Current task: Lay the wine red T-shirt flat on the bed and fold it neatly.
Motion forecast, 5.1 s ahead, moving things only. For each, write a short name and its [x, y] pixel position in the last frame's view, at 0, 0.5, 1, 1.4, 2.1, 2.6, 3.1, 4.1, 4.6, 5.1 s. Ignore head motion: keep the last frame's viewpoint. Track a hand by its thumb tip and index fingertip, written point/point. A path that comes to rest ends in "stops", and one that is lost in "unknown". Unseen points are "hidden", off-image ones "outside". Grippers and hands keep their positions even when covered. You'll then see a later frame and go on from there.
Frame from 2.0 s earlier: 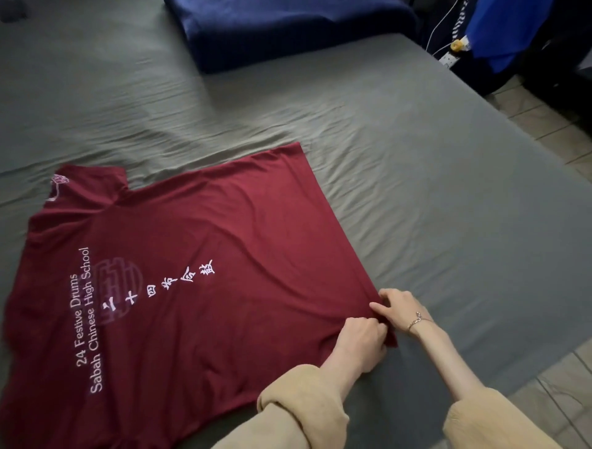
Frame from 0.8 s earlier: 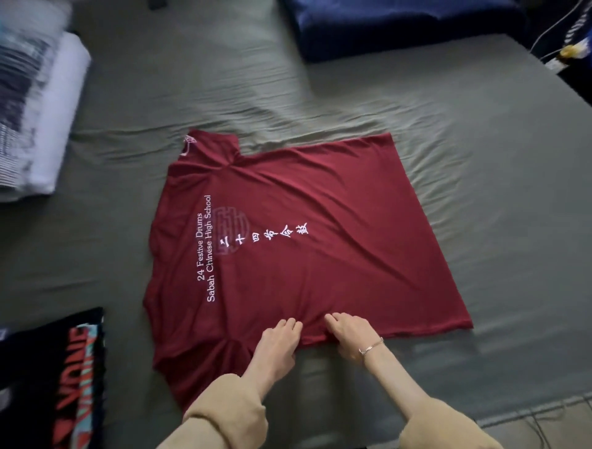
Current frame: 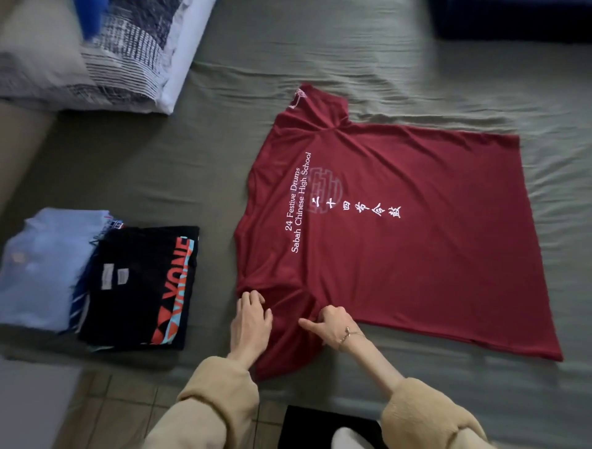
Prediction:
wine red T-shirt: [381, 222] [379, 223] [378, 224] [378, 224] [377, 222] [374, 218] [373, 215] [353, 202] [346, 194] [367, 203]
left hand: [270, 304]/[264, 300] [254, 329]/[249, 334] [265, 357]/[254, 357] [263, 357]/[249, 360] [238, 270]/[227, 280] [233, 224]/[230, 232] [264, 147]/[258, 153] [282, 103]/[278, 111] [288, 111]/[279, 117] [279, 103]/[278, 113]
right hand: [298, 319]/[320, 329] [312, 348]/[322, 351] [315, 364]/[328, 349] [320, 355]/[339, 341] [308, 287]/[310, 280] [304, 228]/[305, 221] [315, 175]/[322, 153] [320, 105]/[331, 89] [318, 85]/[326, 84] [332, 111]/[336, 96]

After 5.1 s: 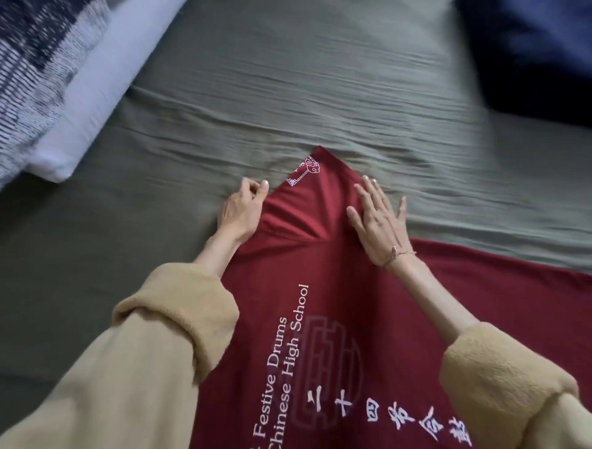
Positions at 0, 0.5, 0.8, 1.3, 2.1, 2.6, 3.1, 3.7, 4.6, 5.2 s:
wine red T-shirt: [407, 393] [417, 420] [415, 438] outside outside outside outside [444, 431] outside outside
left hand: [262, 180]/[259, 191] [293, 328]/[282, 289] [302, 415]/[285, 373] outside outside outside outside/[345, 438] [385, 426]/[366, 400] outside outside
right hand: [349, 208]/[355, 182] [465, 330]/[490, 300] [499, 416]/[531, 385] outside outside outside outside outside outside outside

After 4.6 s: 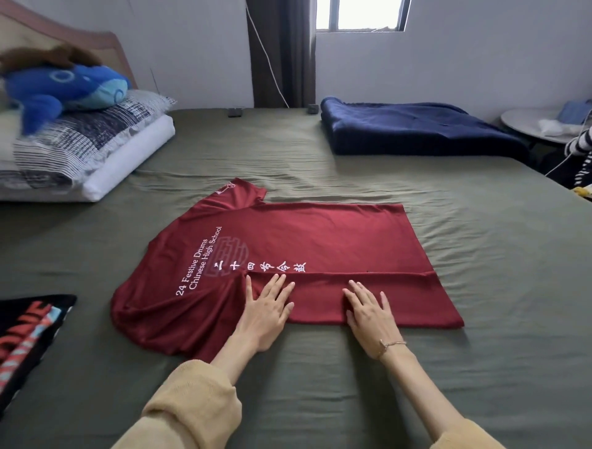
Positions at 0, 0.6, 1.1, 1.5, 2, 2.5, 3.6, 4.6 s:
wine red T-shirt: [282, 264] [273, 267] [277, 262] [275, 263] [276, 262] [275, 267] [282, 264] [274, 344]
left hand: [291, 298]/[291, 275] [131, 326]/[158, 293] [137, 286]/[143, 285] [140, 288]/[131, 299] [139, 284]/[130, 300] [145, 285]/[138, 294] [179, 318]/[211, 274] [122, 438]/[174, 369]
right hand: [346, 306]/[343, 281] [228, 335]/[213, 322] [217, 237]/[225, 239] [228, 229]/[243, 234] [234, 264]/[249, 270] [265, 260]/[271, 258] [391, 323]/[358, 278] [435, 446]/[374, 371]

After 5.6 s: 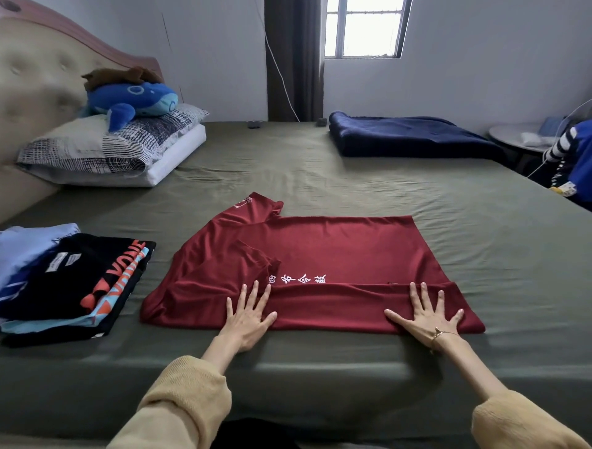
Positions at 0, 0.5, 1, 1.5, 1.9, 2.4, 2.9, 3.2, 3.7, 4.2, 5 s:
wine red T-shirt: [305, 271] [305, 272] [305, 272] [305, 272] [306, 273] [305, 273] [303, 282] [303, 288] [304, 287] stops
left hand: [274, 311]/[265, 281] [281, 309]/[274, 281] [283, 308]/[276, 280] [286, 325]/[274, 286] [270, 288]/[260, 265] [262, 266]/[253, 253] [278, 232]/[283, 217] [276, 224]/[285, 211] [254, 237]/[250, 233] [250, 269]/[251, 263] [259, 264]/[258, 251]
right hand: [385, 311]/[411, 284] [390, 302]/[406, 281] [371, 312]/[373, 284] [393, 319]/[394, 288] [379, 295]/[378, 274] [365, 278]/[365, 259] [360, 234]/[360, 220] [371, 228]/[364, 212] [392, 238]/[383, 235] [411, 256]/[396, 253] [412, 271]/[408, 264]

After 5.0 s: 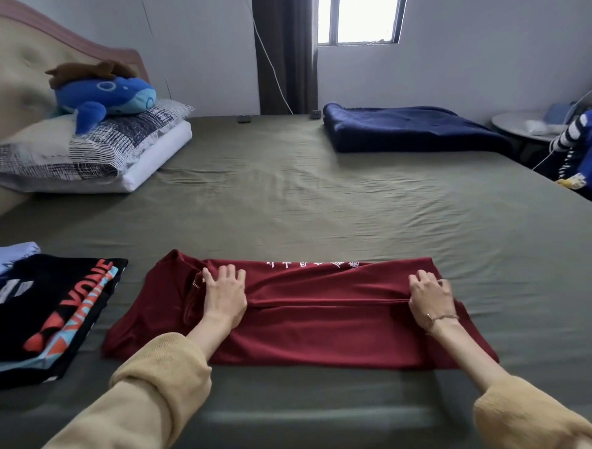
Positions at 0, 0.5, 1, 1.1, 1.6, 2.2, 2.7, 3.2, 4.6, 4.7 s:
wine red T-shirt: [296, 310] [292, 310] [280, 310] [280, 310] [286, 311] [290, 311] [293, 311] [293, 313] [274, 309] [273, 309]
left hand: [239, 285]/[239, 269] [292, 283]/[280, 263] [332, 282]/[331, 259] [333, 281]/[327, 256] [323, 278]/[322, 255] [244, 276]/[240, 258] [224, 261]/[230, 249] [215, 257]/[209, 260] [136, 333]/[176, 298] [150, 333]/[177, 316]
right hand: [412, 288]/[408, 279] [405, 301]/[415, 277] [392, 286]/[399, 261] [396, 287]/[407, 262] [364, 283]/[364, 260] [304, 284]/[306, 261] [344, 265]/[347, 252] [368, 254]/[372, 257] [224, 327]/[195, 322] [229, 330]/[201, 326]

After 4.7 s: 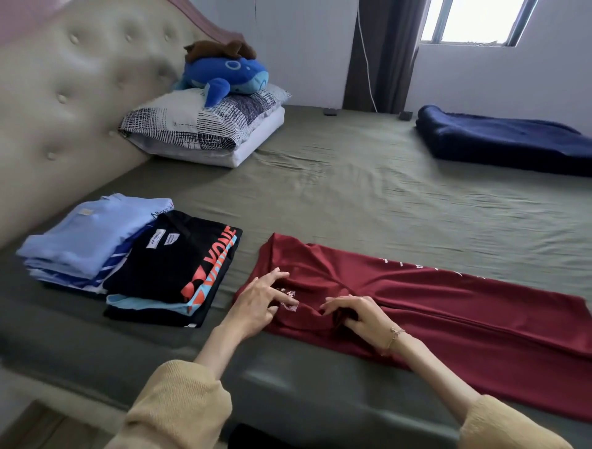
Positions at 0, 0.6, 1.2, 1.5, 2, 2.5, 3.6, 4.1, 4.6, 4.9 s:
wine red T-shirt: [402, 311] [402, 313] [403, 309] [399, 309] [407, 315] [414, 316] [434, 323] [412, 315] [371, 307] [362, 301]
left hand: [273, 305]/[299, 295] [297, 273]/[293, 259] [293, 259]/[285, 251] [337, 278]/[337, 254] [339, 290]/[336, 261] [367, 290]/[363, 262] [535, 351]/[525, 317] [404, 301]/[386, 268] [330, 270]/[341, 274] [286, 249]/[309, 261]
right hand: [348, 321]/[322, 310] [339, 300]/[344, 295] [349, 276]/[370, 267] [340, 283]/[340, 261] [393, 296]/[401, 272] [502, 321]/[513, 301] outside [535, 278]/[531, 274] [371, 256]/[370, 248] [308, 251]/[316, 238]

